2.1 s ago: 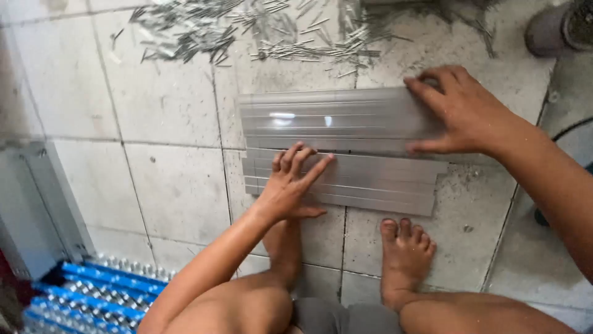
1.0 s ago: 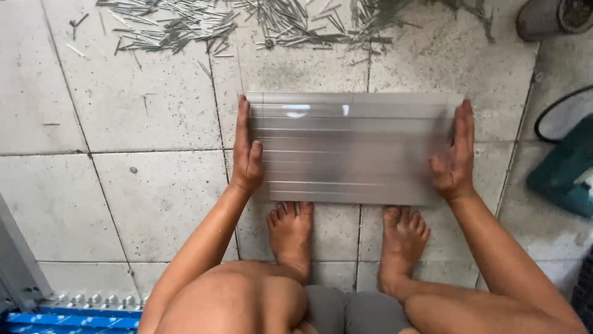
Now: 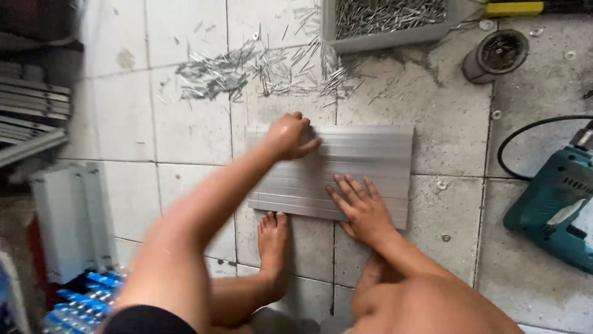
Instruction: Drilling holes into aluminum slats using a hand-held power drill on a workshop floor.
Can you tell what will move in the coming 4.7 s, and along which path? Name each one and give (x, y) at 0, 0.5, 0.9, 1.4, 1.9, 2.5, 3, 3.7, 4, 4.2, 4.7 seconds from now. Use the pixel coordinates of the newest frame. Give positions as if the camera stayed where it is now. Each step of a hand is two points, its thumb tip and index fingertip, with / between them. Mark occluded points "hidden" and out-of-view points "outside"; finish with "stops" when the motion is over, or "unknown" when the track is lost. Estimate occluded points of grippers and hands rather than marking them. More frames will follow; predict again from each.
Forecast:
set of silver aluminum slats: (332, 174) (322, 192) stops
teal corded power drill: (558, 202) (558, 202) (558, 202) (558, 202) (473, 276) (367, 311) (370, 314) (373, 315) stops
left hand: (317, 143)/(304, 130) (323, 146)/(295, 123) (282, 144)/(276, 128) (313, 154)/(289, 134) (377, 259)/(382, 271) (385, 268)/(392, 280) (381, 271)/(387, 280) (383, 271)/(387, 281) (384, 270)/(388, 278) (383, 269)/(387, 278) (384, 267)/(386, 273)
right hand: (343, 223)/(329, 191) (332, 226)/(318, 195) (340, 236)/(326, 205) (472, 197)/(549, 179) outside/(506, 297) outside outside/(393, 333) outside outside outside outside

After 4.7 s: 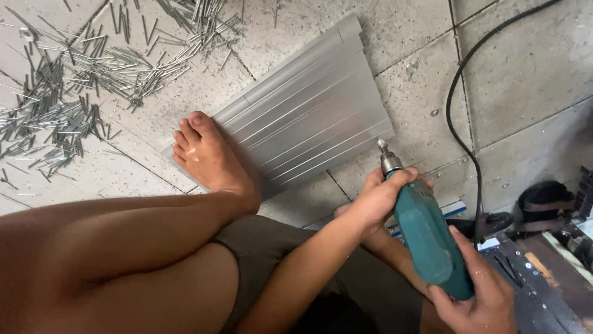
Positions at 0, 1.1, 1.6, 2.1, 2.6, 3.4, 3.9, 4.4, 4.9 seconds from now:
teal corded power drill: (425, 230) (415, 228) (418, 235) (406, 215) (407, 216) (411, 212) (404, 206) (403, 199) (408, 201)
left hand: (410, 173)/(413, 174) (400, 177)/(406, 174) (398, 176)/(408, 175) (393, 163)/(410, 166) (403, 162)/(404, 162) (402, 162)/(401, 162) (404, 164)/(407, 164) (403, 153)/(414, 156) (407, 155)/(404, 154)
right hand: (436, 291)/(456, 235) (449, 280)/(428, 212) (451, 282)/(427, 208) (444, 265)/(423, 194) (440, 267)/(442, 200) (450, 266)/(439, 199) (446, 262)/(426, 239) (453, 258)/(442, 221) (453, 262)/(437, 244)

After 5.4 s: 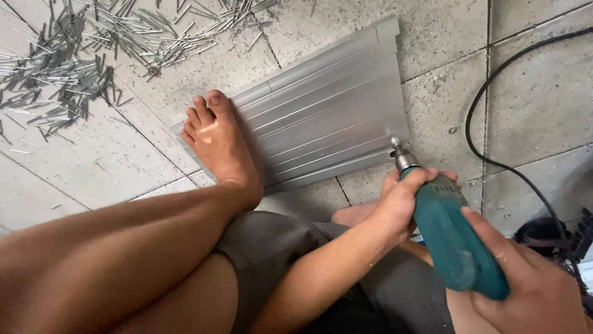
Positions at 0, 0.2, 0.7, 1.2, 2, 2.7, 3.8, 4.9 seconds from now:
right hand: (471, 287)/(469, 215) (478, 287)/(466, 216) (473, 289)/(460, 216) (466, 279)/(455, 215) (469, 285)/(455, 208) (466, 285)/(475, 211) (467, 290)/(475, 217) (476, 294)/(478, 218)

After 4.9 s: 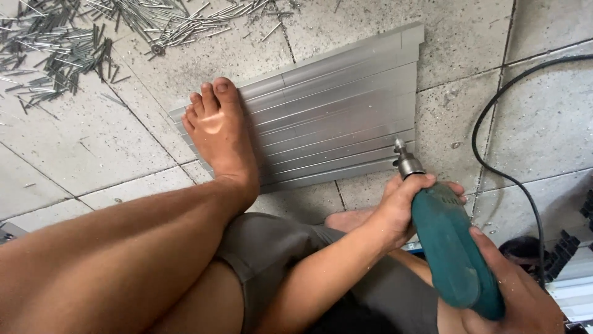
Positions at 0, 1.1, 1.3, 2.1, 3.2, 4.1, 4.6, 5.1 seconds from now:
teal corded power drill: (448, 242) (444, 241) (438, 237) (445, 234) (447, 234) (454, 230) (455, 227) (443, 222)
left hand: (430, 181)/(432, 180) (431, 180)/(441, 184) (423, 178)/(446, 183) (429, 174)/(429, 176) (431, 173)/(428, 172) (436, 168)/(439, 167) (429, 165)/(441, 169) (420, 161)/(448, 166)
right hand: (465, 308)/(475, 235) (474, 300)/(462, 223) (466, 294)/(453, 222) (457, 290)/(466, 218) (461, 289)/(467, 221) (468, 290)/(476, 216) (485, 280)/(472, 204) (469, 265)/(462, 197)

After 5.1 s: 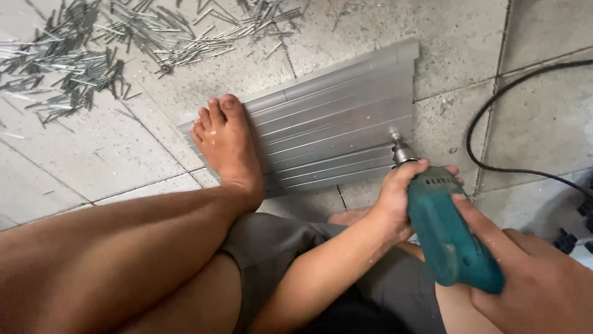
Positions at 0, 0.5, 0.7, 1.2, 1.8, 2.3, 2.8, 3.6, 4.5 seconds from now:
teal corded power drill: (445, 225) (449, 220) (452, 225) (461, 234) (458, 230) (460, 226) (460, 224) (450, 219) (452, 215)
left hand: (422, 164)/(449, 169) (431, 160)/(442, 164) (436, 165)/(445, 169) (441, 173)/(445, 173) (439, 168)/(444, 166) (440, 163)/(446, 165) (441, 163)/(443, 160) (431, 161)/(433, 156) (431, 157)/(438, 155)
right hand: (470, 268)/(463, 200) (466, 277)/(473, 205) (470, 286)/(479, 212) (473, 300)/(489, 226) (465, 293)/(482, 219) (480, 296)/(486, 216) (478, 290)/(484, 209) (479, 277)/(471, 202) (476, 272)/(474, 197)

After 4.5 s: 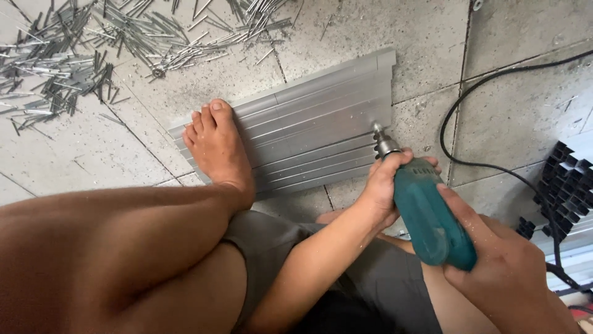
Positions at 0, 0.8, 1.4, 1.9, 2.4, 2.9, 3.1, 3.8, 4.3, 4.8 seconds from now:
teal corded power drill: (426, 208) (429, 199) (439, 198) (446, 203) (447, 205) (442, 200) (439, 200) (434, 209) (428, 207) (428, 200)
left hand: (406, 156)/(412, 154) (408, 151)/(420, 156) (407, 151)/(429, 152) (414, 157)/(433, 157) (416, 153)/(426, 155) (416, 148)/(433, 152) (411, 148)/(432, 148) (412, 154)/(426, 154) (407, 153)/(422, 153) (406, 143)/(418, 147)
right hand: (449, 259)/(444, 189) (443, 261)/(447, 187) (452, 250)/(461, 185) (456, 258)/(471, 187) (463, 264)/(472, 191) (456, 260)/(467, 185) (453, 263)/(463, 183) (452, 266)/(451, 193) (444, 256)/(444, 188) (436, 257)/(447, 186)

